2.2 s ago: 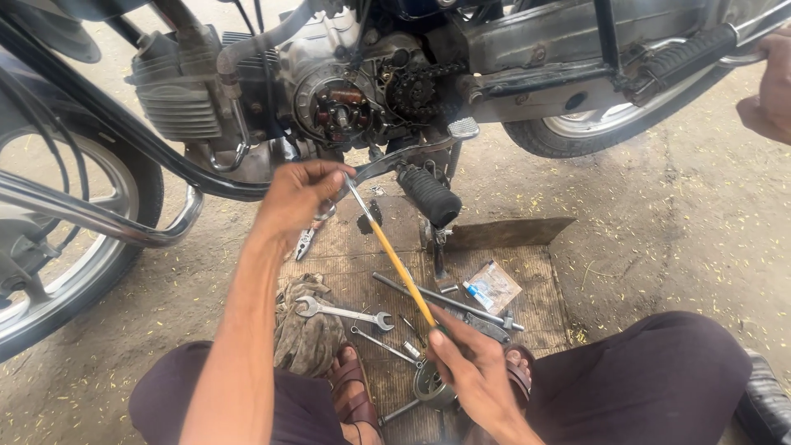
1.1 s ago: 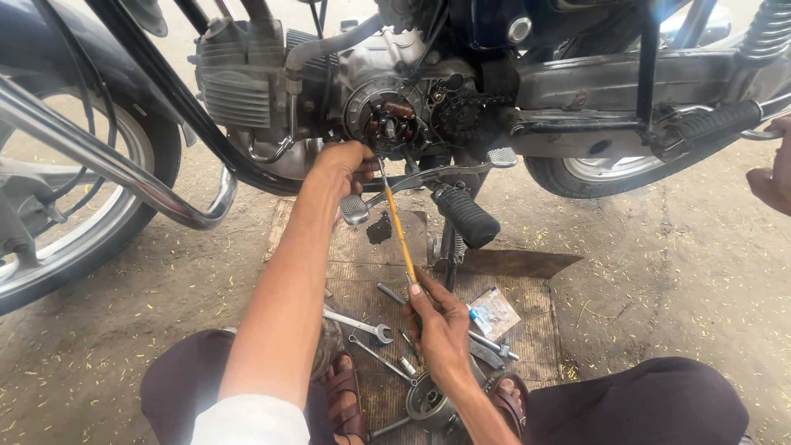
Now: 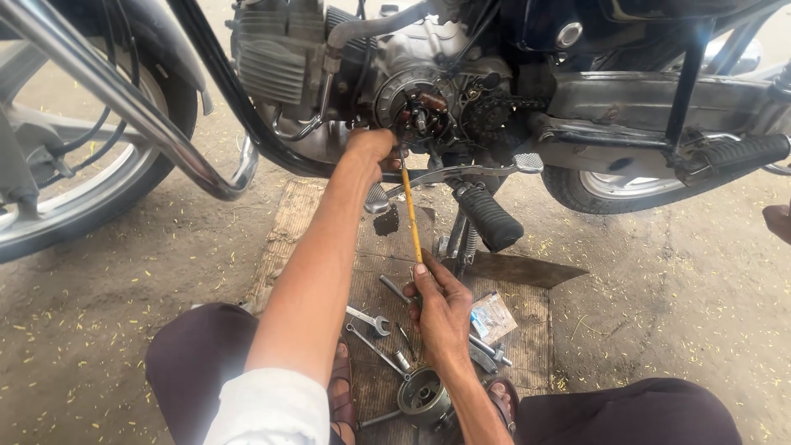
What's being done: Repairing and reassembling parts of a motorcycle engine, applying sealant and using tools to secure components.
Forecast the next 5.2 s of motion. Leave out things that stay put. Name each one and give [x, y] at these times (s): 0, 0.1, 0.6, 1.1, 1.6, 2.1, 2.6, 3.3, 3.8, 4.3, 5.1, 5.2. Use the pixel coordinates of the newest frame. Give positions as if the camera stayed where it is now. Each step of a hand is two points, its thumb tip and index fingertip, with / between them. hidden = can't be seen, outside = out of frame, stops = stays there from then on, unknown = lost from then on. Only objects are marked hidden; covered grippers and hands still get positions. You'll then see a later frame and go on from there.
yellow screwdriver with green handle: [415, 237] [415, 238] [416, 240] [416, 237] [424, 237] [430, 235] [432, 228] [440, 233] [432, 222] [431, 225] [431, 233] [429, 232]
left hand: [396, 138]/[400, 140] [395, 136]/[401, 138] [396, 136]/[402, 141] [401, 133]/[402, 141] [401, 133]/[400, 141] [398, 138]/[401, 143] [413, 166]/[418, 163] [425, 186]/[417, 184] [434, 206]/[445, 206] [434, 205]/[441, 204] stops
right hand: [417, 270]/[421, 253] [417, 270]/[420, 254] [421, 270]/[419, 255] [423, 270]/[417, 257] [431, 268]/[430, 254] [438, 256]/[429, 255] [451, 244]/[429, 256] [462, 247]/[435, 259] [448, 264]/[434, 285] [439, 270]/[425, 294] [440, 277]/[427, 288] [451, 269]/[422, 274]

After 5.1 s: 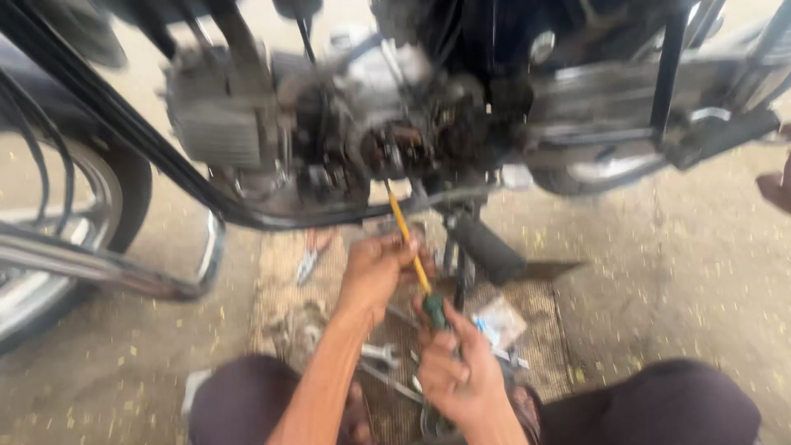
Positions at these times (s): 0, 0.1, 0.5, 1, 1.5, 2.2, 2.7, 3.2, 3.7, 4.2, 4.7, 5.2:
yellow screwdriver with green handle: [419, 268] [417, 269] [418, 273] [421, 277] [414, 276] [439, 227] [443, 214] [442, 215] [445, 218] [444, 220] [445, 229] [444, 229]
left hand: [416, 240]/[423, 237] [416, 239]/[420, 234] [415, 242]/[420, 237] [417, 248]/[419, 241] [412, 245]/[416, 236] [441, 218]/[432, 191] [441, 196]/[430, 173] [434, 190]/[437, 173] [437, 191]/[449, 183] [433, 189]/[443, 185] [435, 190]/[446, 188] [435, 191]/[445, 192]
right hand: [437, 313]/[426, 322] [447, 305]/[418, 311] [446, 306]/[412, 306] [446, 312]/[413, 316] [442, 303]/[415, 313] [464, 292]/[476, 260] [462, 278]/[475, 241] [456, 285]/[458, 248] [462, 276]/[474, 254] [462, 274]/[452, 275] [482, 269]/[450, 285] [481, 274]/[460, 284]

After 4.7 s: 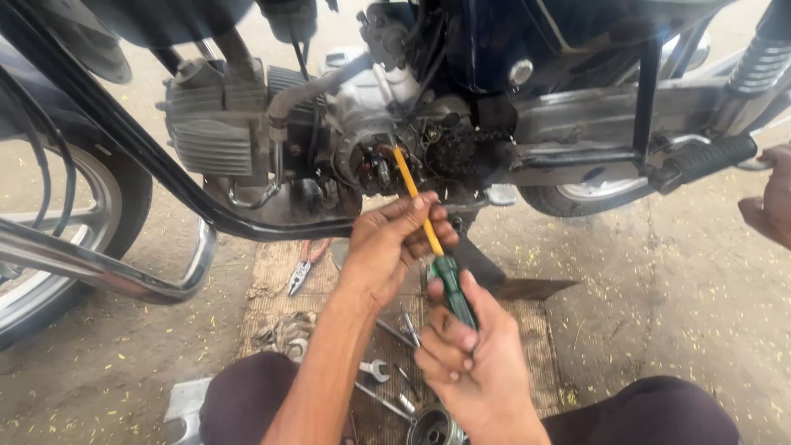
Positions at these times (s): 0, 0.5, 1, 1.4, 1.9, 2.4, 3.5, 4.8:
yellow screwdriver with green handle: [433, 237] [431, 238] [432, 236] [391, 245] [385, 372] [347, 364] stops
dirty brown rag: [284, 335] [284, 335] [284, 335] [284, 335] [284, 335] [323, 370] [343, 379] [301, 390]
round metal flywheel rotor: [435, 429] [435, 429] [435, 429] [435, 429] [435, 429] [435, 429] [430, 428] [487, 327]
left hand: [421, 199]/[432, 196] [421, 200]/[432, 201] [427, 195]/[436, 192] [407, 239]/[411, 240] [375, 392]/[378, 374] [283, 341]/[276, 355] [299, 328]/[285, 320] [343, 344]/[321, 333]
right hand: [464, 276]/[433, 291] [464, 282]/[444, 292] [476, 275]/[443, 293] [465, 328]/[457, 332] [479, 351]/[489, 348] [486, 348]/[493, 344] outside/[434, 434] [496, 342]/[488, 320]

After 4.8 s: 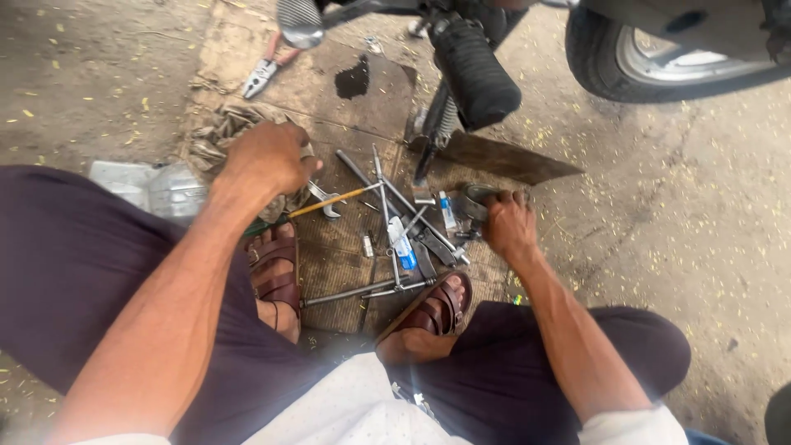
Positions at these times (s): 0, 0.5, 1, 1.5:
dirty brown rag: [237, 155] [222, 142] [278, 211] [324, 193]
large open-end wrench: [316, 192] [316, 192] [344, 205] [369, 217]
left hand: [321, 168]/[298, 150] [268, 156]/[269, 156] [339, 179]/[322, 146] [297, 190]/[303, 165]
right hand: [488, 225]/[488, 200] [382, 277]/[381, 258] [366, 191]/[369, 190] [384, 268]/[392, 243]

